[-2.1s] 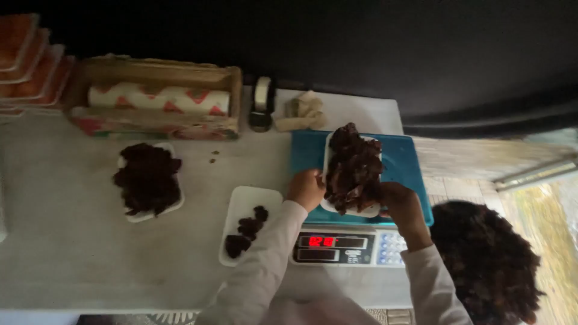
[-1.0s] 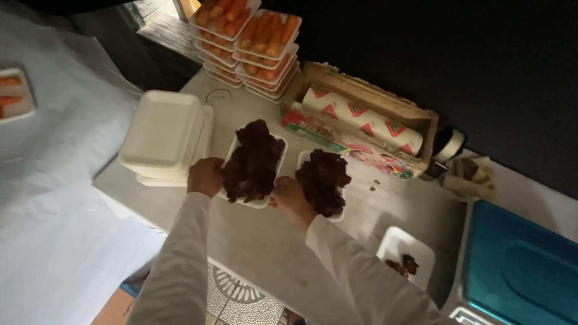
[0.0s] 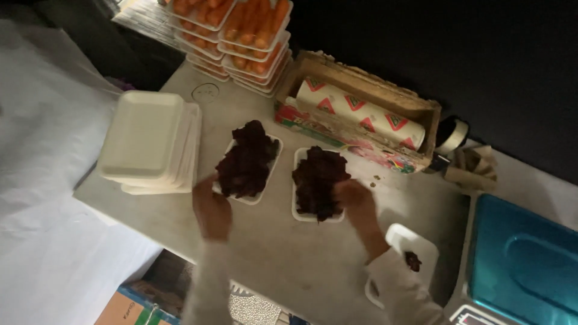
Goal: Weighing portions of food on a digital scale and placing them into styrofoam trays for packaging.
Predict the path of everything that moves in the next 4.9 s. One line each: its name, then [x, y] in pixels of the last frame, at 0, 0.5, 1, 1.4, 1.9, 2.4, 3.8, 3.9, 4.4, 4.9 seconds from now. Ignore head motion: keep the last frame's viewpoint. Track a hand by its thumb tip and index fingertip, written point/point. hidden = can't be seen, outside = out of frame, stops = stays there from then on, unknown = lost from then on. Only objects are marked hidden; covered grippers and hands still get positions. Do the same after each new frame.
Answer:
foam tray heaped with dark mushrooms: [320, 183] [313, 180] [307, 177] [307, 177] [307, 177] [307, 177] hidden hidden hidden hidden
white foam tray with mushroom pieces: [406, 262] [406, 262] [406, 262] [401, 263] [517, 271] [564, 278] [546, 269] stops
left hand: [214, 191]/[215, 174] [280, 208]/[279, 194] [325, 230]/[323, 225] [374, 260]/[375, 254] [478, 268]/[473, 249] [530, 279]/[519, 265] outside outside outside outside
right hand: [351, 182]/[345, 184] [336, 200]/[333, 198] [381, 241]/[385, 226] [409, 276]/[426, 262] [545, 294]/[548, 276] outside outside outside outside outside

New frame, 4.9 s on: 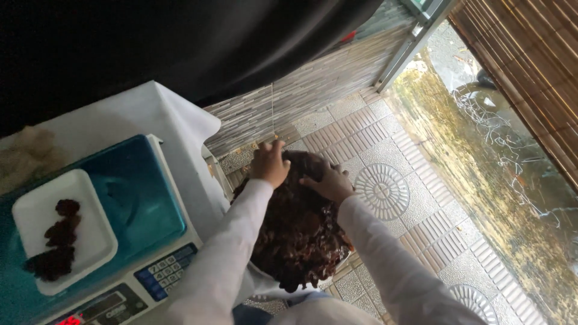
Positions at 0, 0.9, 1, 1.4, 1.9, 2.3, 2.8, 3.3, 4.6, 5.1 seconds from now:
clump of dark mushrooms: hidden hidden hidden hidden hidden hidden [318, 170] [316, 166] [331, 165] [309, 157]
left hand: [289, 162]/[283, 146] [294, 172]/[303, 156] [291, 168]/[301, 156] [293, 165]/[304, 159] [299, 160]/[305, 163] [297, 160]/[300, 157] [298, 156]/[301, 150] [301, 148]/[302, 141] [310, 161]/[309, 161] [287, 140]/[287, 138]
right hand: [296, 182]/[320, 159] [302, 186]/[314, 163] [304, 187]/[306, 161] [306, 195]/[299, 159] [315, 181]/[305, 162] [294, 178]/[300, 162] [315, 171]/[314, 163] [326, 169]/[322, 158] [347, 162]/[347, 154] [328, 156]/[327, 148]

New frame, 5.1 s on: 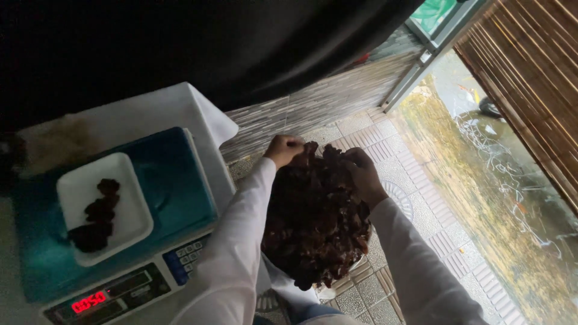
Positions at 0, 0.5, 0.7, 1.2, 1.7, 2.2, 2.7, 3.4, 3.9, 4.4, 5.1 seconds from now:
clump of dark mushrooms: [323, 163] [171, 175] [102, 193] [81, 194] [90, 202] [74, 208] [86, 206] [85, 207] [89, 202] stops
left hand: [303, 147]/[303, 145] [137, 170]/[141, 166] [62, 189]/[68, 187] [80, 182]/[84, 180] [60, 191]/[67, 175] [45, 177]/[62, 170] [63, 203]/[58, 179] [51, 192]/[38, 189] [65, 200]/[60, 190] [71, 195]/[71, 185] [74, 160]/[72, 143]
right hand: [342, 163]/[342, 156] [201, 165]/[196, 157] [125, 186]/[129, 176] [91, 212]/[98, 194] [116, 190]/[120, 181] [98, 188]/[104, 179] [121, 226]/[129, 189] [136, 229]/[134, 201] [129, 229]/[135, 204] [134, 224]/[136, 206] [150, 213]/[152, 199]

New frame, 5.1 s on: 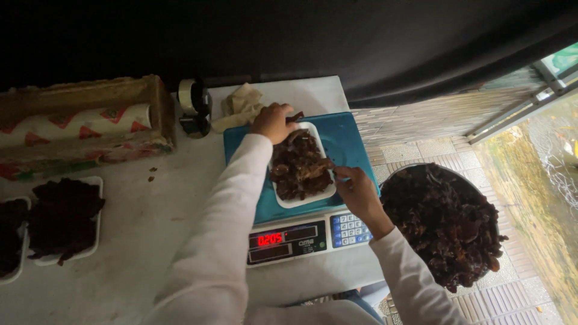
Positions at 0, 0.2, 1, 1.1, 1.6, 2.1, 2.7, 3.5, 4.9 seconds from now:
clump of dark mushrooms: hidden hidden hidden hidden hidden hidden hidden [436, 186] [440, 198]
left hand: [296, 124]/[291, 110] [293, 118]/[290, 122] [279, 121]/[283, 119] [261, 126]/[262, 125] [270, 143]/[262, 143] [259, 135]/[256, 152] [419, 158]/[404, 155] [438, 210]/[428, 169] [435, 211]/[434, 186]
right hand: [338, 181]/[337, 170] [341, 184]/[339, 171] [337, 182]/[333, 173] [338, 183]/[334, 175] [329, 188]/[323, 180] [349, 183]/[343, 176] [545, 174]/[543, 173] [436, 198]/[426, 170] [444, 218]/[430, 190]

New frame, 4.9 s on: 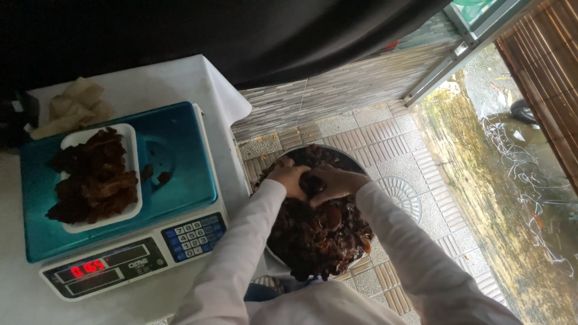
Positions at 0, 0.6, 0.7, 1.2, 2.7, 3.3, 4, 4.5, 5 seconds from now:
clump of dark mushrooms: [312, 183] [317, 177] [321, 174] [334, 170] [69, 168] [59, 167] [18, 179] [20, 179] [65, 168]
left hand: [306, 198]/[311, 169] [308, 184]/[318, 166] [313, 182]/[320, 163] [325, 182]/[328, 161] [42, 193]/outside [47, 183]/[16, 158] [21, 187]/outside [27, 187]/outside [95, 186]/[57, 154]
right hand: [307, 207]/[306, 175] [323, 190]/[315, 167] [326, 187]/[320, 163] [335, 181]/[333, 158] [91, 156]/[88, 137] [63, 170]/[73, 141] [163, 181]/[155, 157] [172, 168]/[175, 167] [130, 125]/[141, 127]

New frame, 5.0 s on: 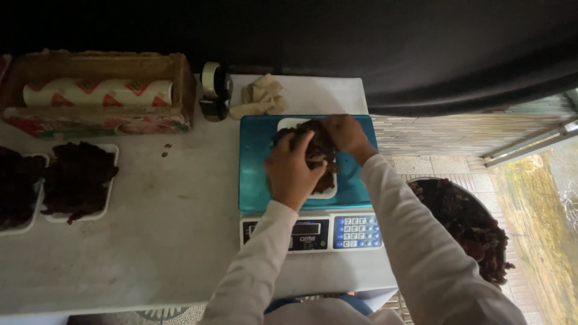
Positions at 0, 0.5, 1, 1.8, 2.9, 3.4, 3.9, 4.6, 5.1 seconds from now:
small dark mushroom piece: hidden hidden hidden hidden hidden [270, 281] [270, 281] [272, 281] [254, 195]
left hand: [321, 162]/[311, 131] [331, 178]/[305, 121] [287, 145]/[276, 121] [284, 130]/[288, 123] [309, 147]/[299, 124] [261, 157]/[259, 149] [268, 234]/[260, 243] [276, 282]/[270, 282] [265, 193]/[259, 187]
right hand: [323, 121]/[323, 124] [309, 168]/[310, 119] [310, 182]/[314, 128] [310, 175]/[316, 122] [326, 164]/[337, 135] [328, 215]/[327, 211] [313, 216]/[315, 219] [301, 211]/[300, 202] [339, 211]/[334, 209]

